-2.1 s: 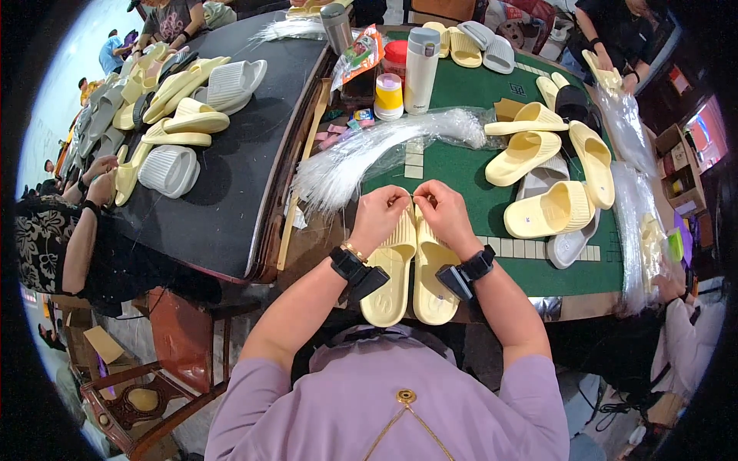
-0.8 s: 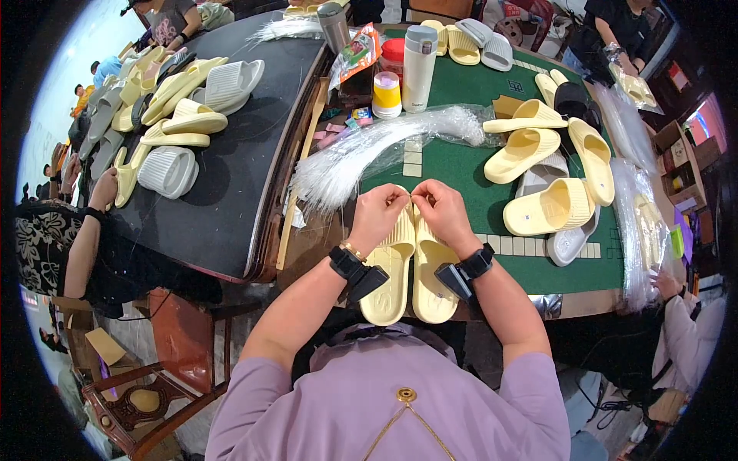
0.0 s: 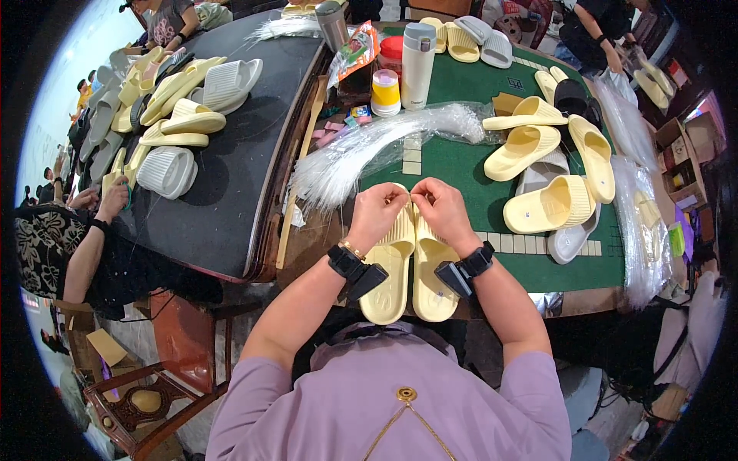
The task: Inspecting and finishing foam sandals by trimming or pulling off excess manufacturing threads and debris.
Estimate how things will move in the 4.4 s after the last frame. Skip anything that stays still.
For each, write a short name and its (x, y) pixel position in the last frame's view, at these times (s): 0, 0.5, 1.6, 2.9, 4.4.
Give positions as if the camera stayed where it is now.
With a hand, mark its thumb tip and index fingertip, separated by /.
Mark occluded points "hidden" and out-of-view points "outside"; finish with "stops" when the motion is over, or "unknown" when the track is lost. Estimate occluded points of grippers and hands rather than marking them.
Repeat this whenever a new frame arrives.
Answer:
yellow foam sandal: (389, 267) (389, 267) (389, 267) (389, 267) (374, 250)
yellow foam sandal: (435, 270) (435, 270) (435, 270) (435, 270) (433, 243)
left hand: (404, 197)/(401, 195) (404, 197)/(401, 195) (401, 196)/(400, 193) (410, 197)/(409, 194) (165, 190)/(172, 192)

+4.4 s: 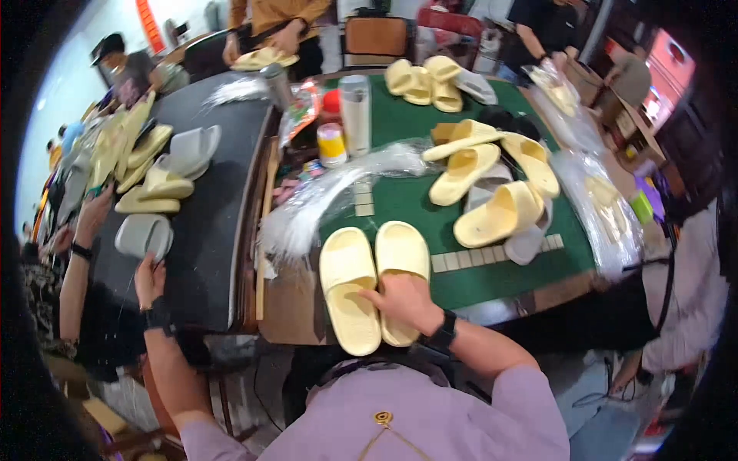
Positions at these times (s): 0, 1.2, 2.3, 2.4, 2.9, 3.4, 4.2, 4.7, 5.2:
yellow foam sandal: (349, 288) (486, 172) stops
yellow foam sandal: (402, 274) (532, 185) stops
light gray ribbed sandal: (145, 235) (379, 309) (316, 286) (325, 299) (350, 291) stops
light gray ribbed sandal: hidden (403, 229) (476, 248) (464, 265) (411, 277) (407, 288) stops
left hand: (150, 248)/(156, 251) (338, 336)/(341, 291) (261, 285)/(263, 267) (280, 262)/(290, 252) (361, 290)/(346, 260) (333, 263)/(322, 252) (310, 244)/(307, 250) (283, 314)/(276, 320) (238, 359)/(231, 367)
right hand: (369, 289)/(391, 293) (442, 221)/(424, 219) (516, 211)/(503, 205) (498, 212)/(488, 215) (432, 271)/(433, 235) (420, 280)/(416, 247) (362, 227)/(348, 209) (339, 226)/(325, 204) (346, 217)/(335, 197)

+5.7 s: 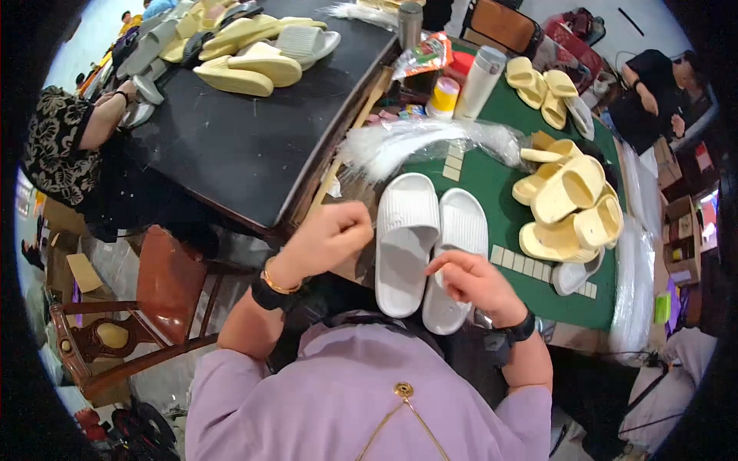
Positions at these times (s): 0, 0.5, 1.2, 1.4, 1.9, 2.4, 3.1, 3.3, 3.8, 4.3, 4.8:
thin clear plastic tie: hidden hidden (425, 268) (420, 252) (418, 312) (421, 332) (422, 309) (431, 256) (491, 211) stops
left hand: (369, 230)/(363, 238) (402, 256)/(413, 213) (403, 271)/(404, 259) (400, 258)/(391, 256) (401, 311)/(394, 304) (398, 339)/(387, 333) (399, 312)/(393, 310) (411, 270)/(406, 269) (392, 195)/(385, 193) (394, 186)/(385, 189) (390, 185)/(382, 187)
right hand: (442, 268)/(429, 275) (449, 278)/(453, 277) (453, 286)/(454, 277) (483, 261)/(488, 233) (436, 312)/(437, 305) (431, 330)/(434, 324) (434, 307)/(441, 305) (448, 274)/(445, 259) (492, 227)/(492, 224) (484, 205)/(483, 208) (495, 206)/(495, 215)

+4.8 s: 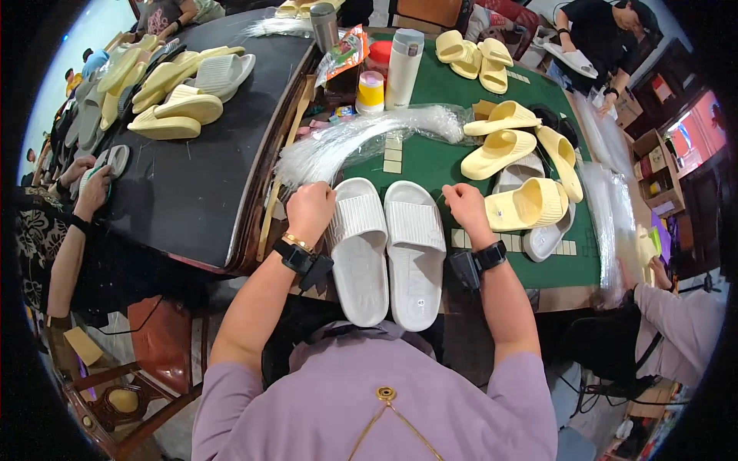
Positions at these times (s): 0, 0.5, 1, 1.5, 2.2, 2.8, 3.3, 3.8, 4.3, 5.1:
light gray ribbed sandal: (359, 250) (359, 250) (359, 250) (359, 250) (359, 250) (359, 250) (359, 250) (359, 250) (359, 250) (404, 222)
light gray ribbed sandal: (414, 254) (414, 254) (414, 254) (414, 254) (414, 254) (414, 254) (414, 254) (414, 254) (409, 253) (466, 193)
gray ribbed foam sandal: hidden hidden hidden hidden hidden (156, 81) (156, 81) (156, 81) (155, 77) (155, 60)
gray ribbed foam sandal: hidden hidden hidden hidden hidden (200, 50) (200, 50) (200, 50) (200, 44) (233, 5)
thin clear plastic tie: (439, 196) (415, 191) (389, 186) (390, 189) (388, 191) (388, 193) (384, 196) hidden hidden hidden
left hand: (332, 192)/(326, 196) (351, 186)/(350, 187) (380, 194)/(378, 191) (379, 195)/(379, 193) (380, 196)/(379, 196) (380, 197)/(379, 196) (377, 199)/(376, 199) (382, 198)/(377, 194) (143, 95)/(129, 107) (122, 110)/(130, 104)
right hand: (446, 187)/(449, 195) (426, 182)/(426, 183) (398, 188)/(394, 185) (398, 189)/(396, 188) (398, 189)/(395, 189) (397, 193)/(394, 193) (390, 197)/(390, 198) (392, 203)/(396, 200) (409, 248)/(419, 252) (442, 205)/(449, 204)

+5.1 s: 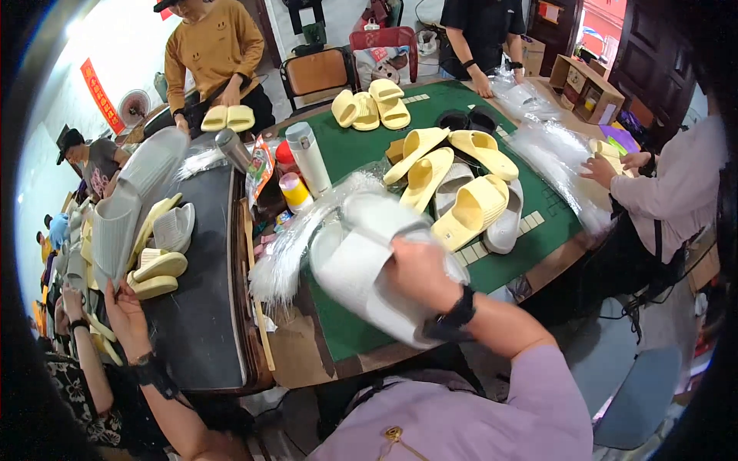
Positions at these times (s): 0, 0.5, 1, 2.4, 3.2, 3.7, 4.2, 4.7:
light gray ribbed sandal: (369, 288) (425, 195) stops
light gray ribbed sandal: (409, 236) (490, 175) stops
gray ribbed foam sandal: (115, 234) (286, 276) (273, 288) (296, 275) (306, 290) (299, 273) (305, 271) (305, 271)
gray ribbed foam sandal: (155, 164) (377, 267) (400, 275) (346, 310) (363, 293) (363, 284) (368, 287) (368, 287)
left hand: (108, 283)/(112, 277) (231, 299)/(241, 294) (219, 326)/(228, 324) (295, 348)/(296, 337) (215, 365)/(208, 358) (222, 384)/(213, 370) (232, 386)/(220, 366) (229, 380)/(216, 361)
right hand: (391, 259)/(397, 255) (425, 218)/(421, 214) (444, 271)/(434, 257) (326, 283)/(327, 270) (342, 288)/(347, 276) (349, 308)/(349, 295) (354, 310)/(353, 298) (344, 306)/(348, 296)

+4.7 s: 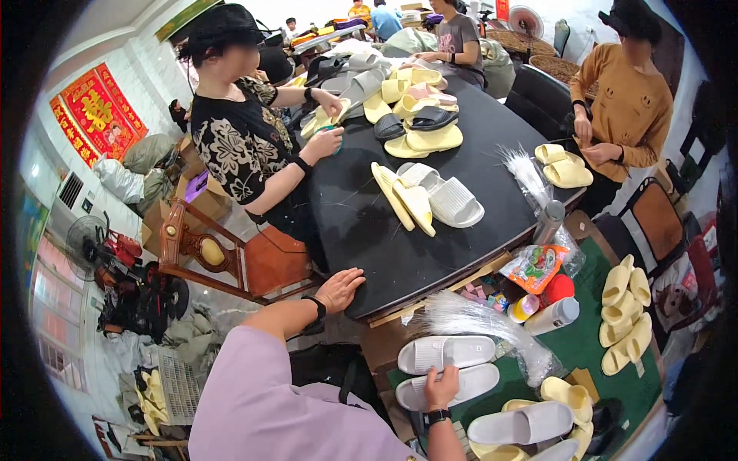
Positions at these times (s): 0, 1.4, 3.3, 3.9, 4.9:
left hand: (352, 290)/(363, 278) (352, 291)/(363, 279) (387, 278)/(406, 262) (392, 275)/(411, 257) (380, 312)/(396, 313)
right hand: (434, 369)/(443, 371) (449, 375)/(452, 384) (452, 338)/(452, 345) (439, 345)/(438, 345) (383, 325)/(384, 326)

